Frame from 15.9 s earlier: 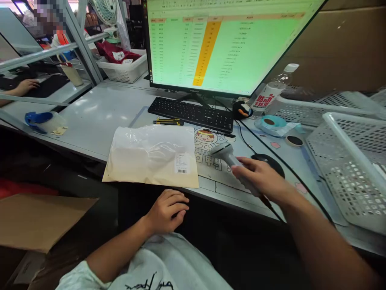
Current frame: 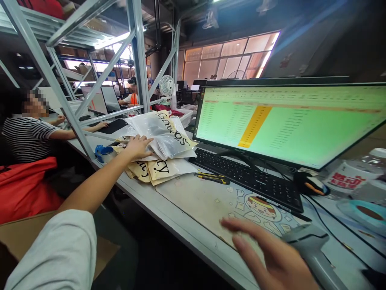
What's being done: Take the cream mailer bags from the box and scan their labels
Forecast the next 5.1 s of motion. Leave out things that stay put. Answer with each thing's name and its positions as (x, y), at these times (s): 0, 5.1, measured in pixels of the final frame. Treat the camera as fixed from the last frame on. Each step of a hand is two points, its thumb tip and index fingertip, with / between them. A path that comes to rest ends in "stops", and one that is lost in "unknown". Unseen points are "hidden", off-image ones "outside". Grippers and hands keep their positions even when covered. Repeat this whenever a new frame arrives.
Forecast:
stack of cream mailer bags: (156, 149) (141, 149)

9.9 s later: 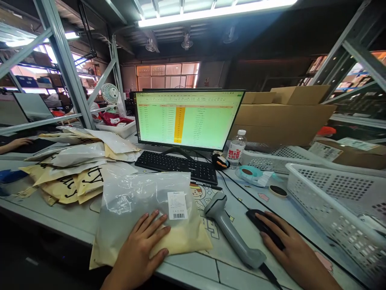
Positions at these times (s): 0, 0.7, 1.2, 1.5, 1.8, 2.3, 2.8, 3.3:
right hand: (261, 231)/(254, 213) (260, 230)/(253, 212) (264, 229)/(259, 213) (263, 229)/(258, 212) (263, 228)/(258, 212) (261, 223)/(259, 208) (258, 224)/(255, 209) (258, 225)/(255, 210)

